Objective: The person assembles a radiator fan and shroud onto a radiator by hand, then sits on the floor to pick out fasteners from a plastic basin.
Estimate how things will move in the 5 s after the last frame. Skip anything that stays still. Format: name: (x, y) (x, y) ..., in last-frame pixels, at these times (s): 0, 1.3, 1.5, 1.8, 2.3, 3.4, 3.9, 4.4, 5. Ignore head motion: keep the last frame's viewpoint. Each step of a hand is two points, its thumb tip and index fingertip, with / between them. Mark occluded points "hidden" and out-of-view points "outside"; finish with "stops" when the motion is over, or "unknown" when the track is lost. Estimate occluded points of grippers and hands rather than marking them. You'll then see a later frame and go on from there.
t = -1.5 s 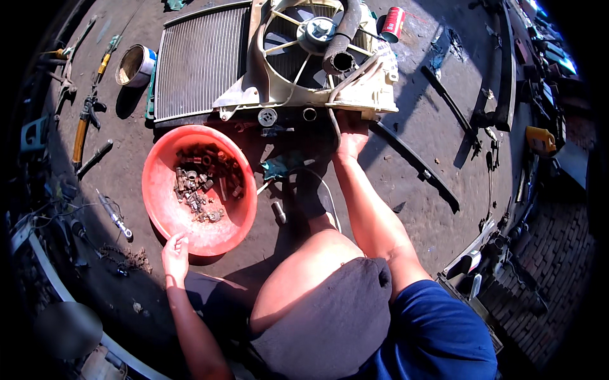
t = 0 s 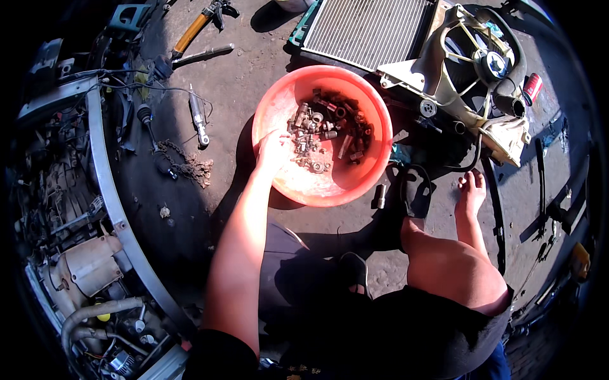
left hand: (289, 141)/(290, 131) (289, 146)/(294, 140) (290, 146)/(296, 138) (276, 123)/(277, 116) (274, 128)/(275, 123) (292, 130)/(288, 108) (275, 114)/(275, 96) (234, 128)/(235, 119) (220, 151)/(221, 135)
right hand: (473, 173)/(474, 169) (439, 223)/(439, 218) (436, 223)/(437, 220) (450, 240)/(444, 246) (421, 235)/(418, 243) (453, 209)/(448, 216) (455, 210)/(450, 216) (446, 205)/(443, 209) (338, 176)/(331, 157)

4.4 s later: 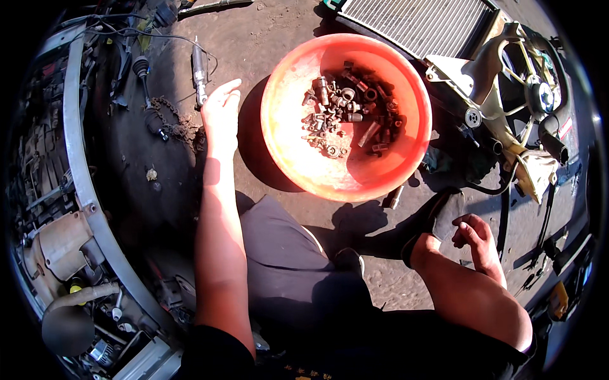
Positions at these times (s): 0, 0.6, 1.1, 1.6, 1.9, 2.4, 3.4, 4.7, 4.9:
left hand: (238, 92)/(241, 81) (218, 121)/(222, 99) (212, 134)/(216, 111) (201, 148)/(205, 127) (201, 147)/(206, 125) (201, 149)/(205, 128) (202, 154)/(203, 136) (203, 156)/(206, 141) (212, 155)/(215, 140)
right hand: (464, 223)/(457, 224) (352, 166)/(347, 143) (345, 127)/(341, 118) (359, 148)/(363, 145) (361, 163)/(365, 156) (361, 166)/(365, 156) (346, 114)/(340, 107) (353, 158)/(349, 151) (337, 163)/(331, 156)

